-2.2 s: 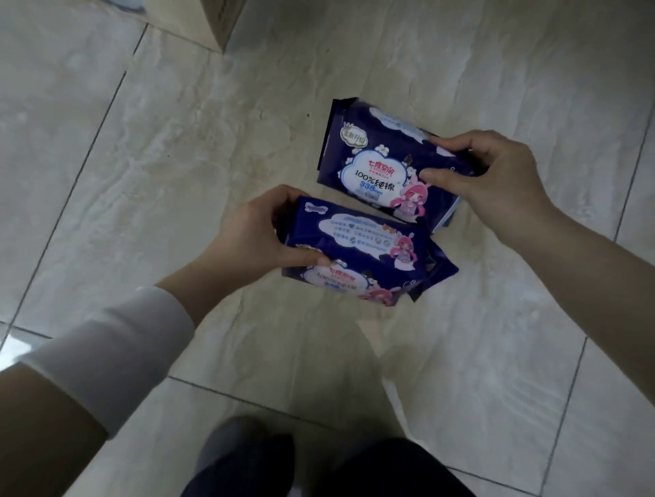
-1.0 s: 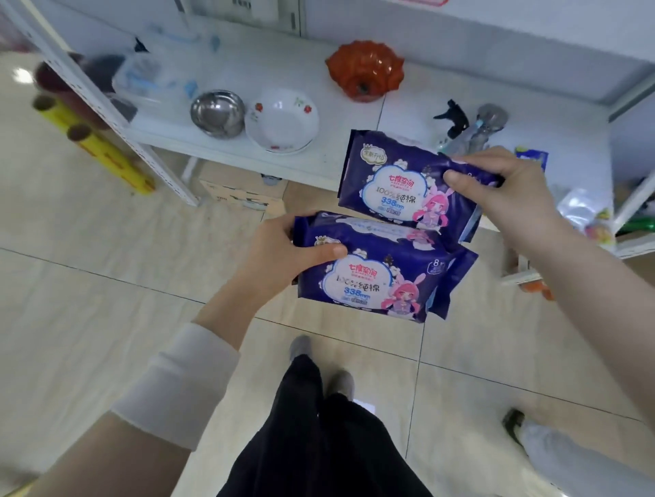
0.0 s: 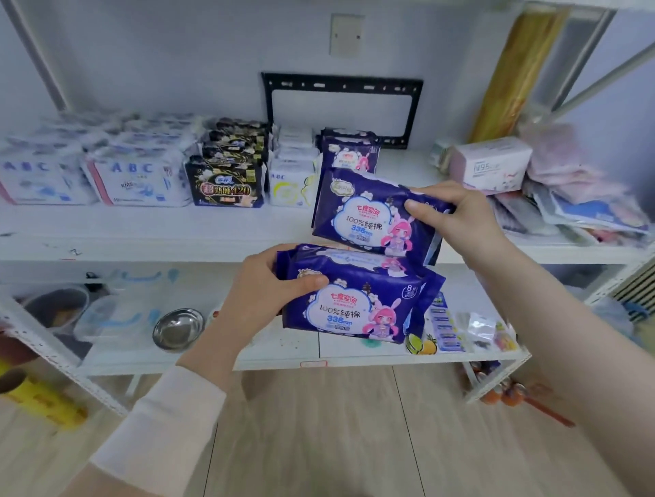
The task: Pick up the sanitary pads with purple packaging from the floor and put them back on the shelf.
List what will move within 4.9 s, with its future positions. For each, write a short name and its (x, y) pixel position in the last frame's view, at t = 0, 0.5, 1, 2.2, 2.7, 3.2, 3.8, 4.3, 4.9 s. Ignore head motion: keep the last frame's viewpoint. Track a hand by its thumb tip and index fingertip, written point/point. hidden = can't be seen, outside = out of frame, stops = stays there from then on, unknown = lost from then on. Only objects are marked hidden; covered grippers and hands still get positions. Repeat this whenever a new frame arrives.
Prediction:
purple sanitary pad pack: (355, 294) (364, 220) (364, 201) (366, 187) (362, 184) (360, 183) stops
purple sanitary pad pack: (379, 216) (389, 168) (384, 166) (355, 165) stops
left hand: (325, 276)/(310, 248) (341, 208)/(323, 187) (352, 192)/(329, 178) (353, 184)/(337, 163) (349, 179)/(337, 157) (342, 182)/(332, 149) (313, 192)/(309, 161) (314, 191)/(313, 159) (319, 187)/(317, 155)
right hand: (405, 200)/(408, 181) (414, 146)/(414, 137) (399, 148)/(399, 141) (367, 160)/(366, 152) (389, 156)/(395, 148) (390, 154)/(385, 161) (387, 152)/(378, 160) (385, 149)/(376, 158) (383, 149)/(373, 158)

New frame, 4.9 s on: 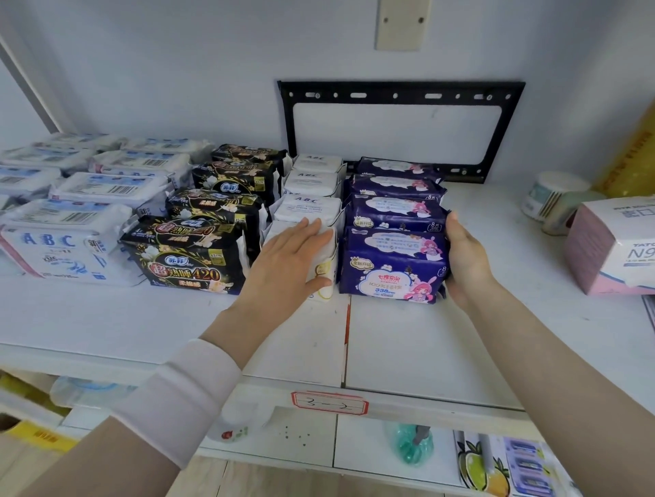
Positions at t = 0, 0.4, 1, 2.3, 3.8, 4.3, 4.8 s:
left hand: (330, 273)/(331, 220) (322, 218)/(318, 188) (333, 214)/(330, 200) (334, 180)/(324, 180) (348, 194)/(342, 175) (335, 215)/(332, 194) (298, 181)/(294, 169)
right hand: (447, 210)/(428, 223) (465, 202)/(460, 206) (430, 204)/(427, 206) (438, 169)/(420, 183) (489, 215)/(459, 219) (455, 214)/(414, 219) (507, 206)/(493, 211)

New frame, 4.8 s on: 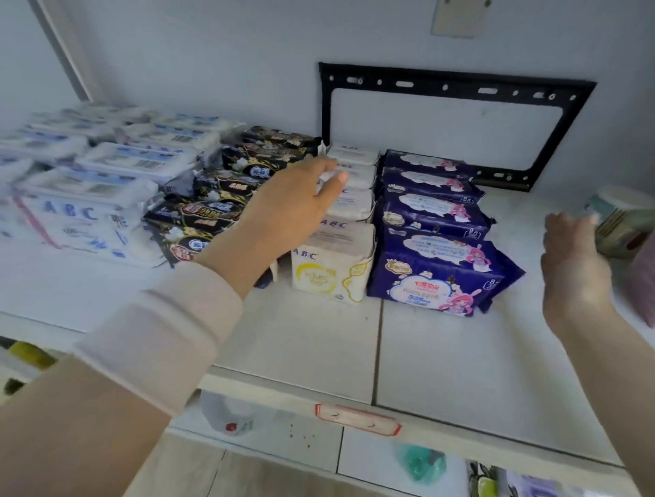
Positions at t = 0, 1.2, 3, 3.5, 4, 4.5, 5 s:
left hand: (344, 169)/(337, 156) (224, 209)/(230, 192) (365, 178)/(369, 164) (367, 150)/(367, 135) (362, 153)/(354, 153) (417, 232)/(419, 186) (365, 270)/(376, 212)
right hand: (580, 220)/(555, 224) (420, 216)/(440, 194) (496, 175)/(471, 187) (502, 158)/(484, 168) (468, 146)/(449, 160) (483, 208)/(470, 191) (439, 278)/(443, 240)

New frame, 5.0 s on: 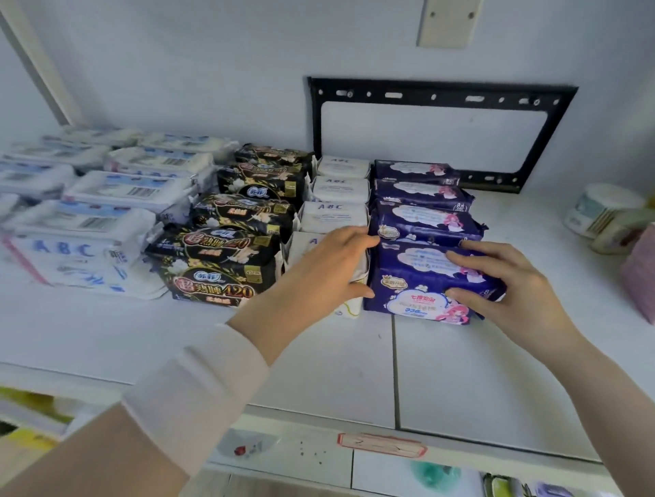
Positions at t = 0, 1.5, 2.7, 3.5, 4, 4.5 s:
left hand: (375, 289)/(381, 229) (247, 181)/(254, 161) (260, 158)/(261, 133) (233, 138)/(235, 130) (65, 131)/(82, 126) outside
right hand: (449, 292)/(448, 254) (277, 189)/(275, 166) (287, 161)/(297, 144) (276, 149)/(284, 142) (119, 184)/(142, 167) (74, 215)/(108, 190)

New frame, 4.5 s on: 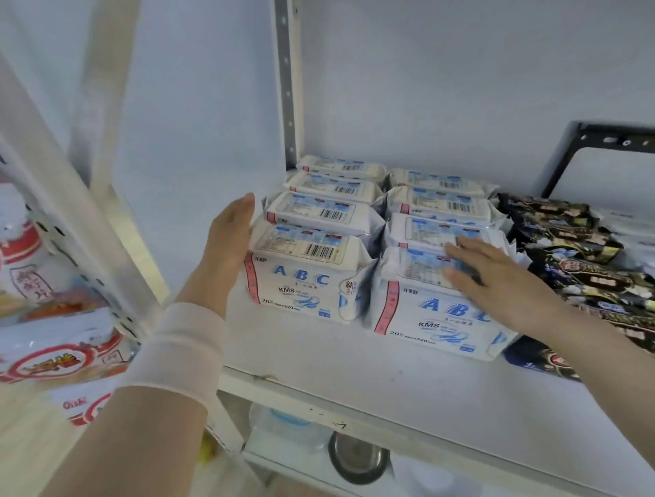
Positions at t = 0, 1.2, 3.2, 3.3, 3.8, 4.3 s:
left hand: (252, 193)/(261, 195) (239, 171)/(266, 177) (294, 158)/(313, 183) (289, 158)/(311, 182) (297, 171)/(308, 193) (266, 167)/(272, 194)
right hand: (441, 269)/(439, 238) (420, 241)/(435, 213) (408, 190)/(423, 177) (409, 190)/(427, 174) (403, 213)/(424, 194) (405, 228)/(430, 205)

